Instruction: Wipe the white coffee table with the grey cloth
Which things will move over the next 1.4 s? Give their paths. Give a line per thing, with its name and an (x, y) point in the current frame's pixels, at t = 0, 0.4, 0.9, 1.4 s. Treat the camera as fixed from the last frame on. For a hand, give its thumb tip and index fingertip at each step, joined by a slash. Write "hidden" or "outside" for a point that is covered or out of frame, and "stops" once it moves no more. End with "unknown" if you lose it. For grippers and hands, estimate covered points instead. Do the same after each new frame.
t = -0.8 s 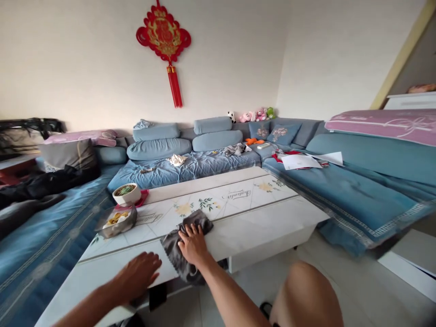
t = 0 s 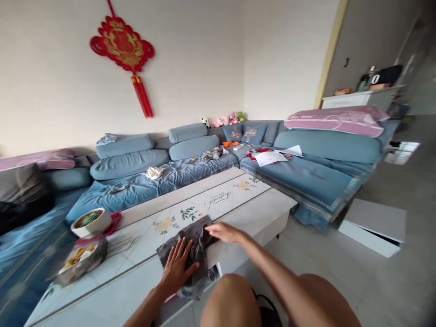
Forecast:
grey cloth: (187, 254) (245, 220) (212, 222) (146, 280)
left hand: (195, 259)/(193, 239) (253, 231)/(252, 217) (209, 231)/(213, 218) (157, 284)/(156, 264)
right hand: (212, 230)/(209, 230) (259, 210)/(256, 215) (254, 212)/(253, 215) (246, 241)/(241, 241)

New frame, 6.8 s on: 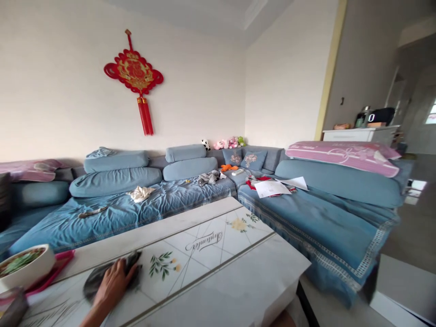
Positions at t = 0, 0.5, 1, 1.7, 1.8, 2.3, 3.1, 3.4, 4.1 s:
grey cloth: hidden (181, 309) (100, 278) outside outside outside outside (137, 298) (147, 287)

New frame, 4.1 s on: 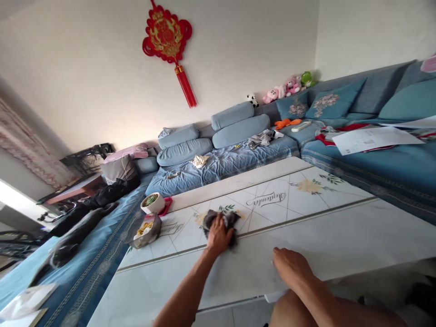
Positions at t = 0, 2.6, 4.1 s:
grey cloth: (221, 225) (252, 182) (196, 218)
left hand: (230, 232)/(226, 219) (257, 184)/(254, 179) (204, 220)/(203, 210)
right hand: (283, 259)/(278, 260) (296, 263)/(277, 240) (303, 245)/(301, 223)

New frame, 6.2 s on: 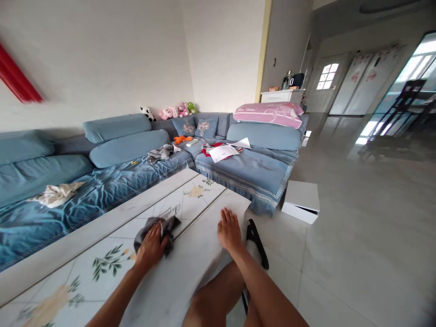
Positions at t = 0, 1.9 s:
grey cloth: (157, 235) (152, 191)
left hand: (168, 237)/(169, 224) (159, 190)/(156, 187)

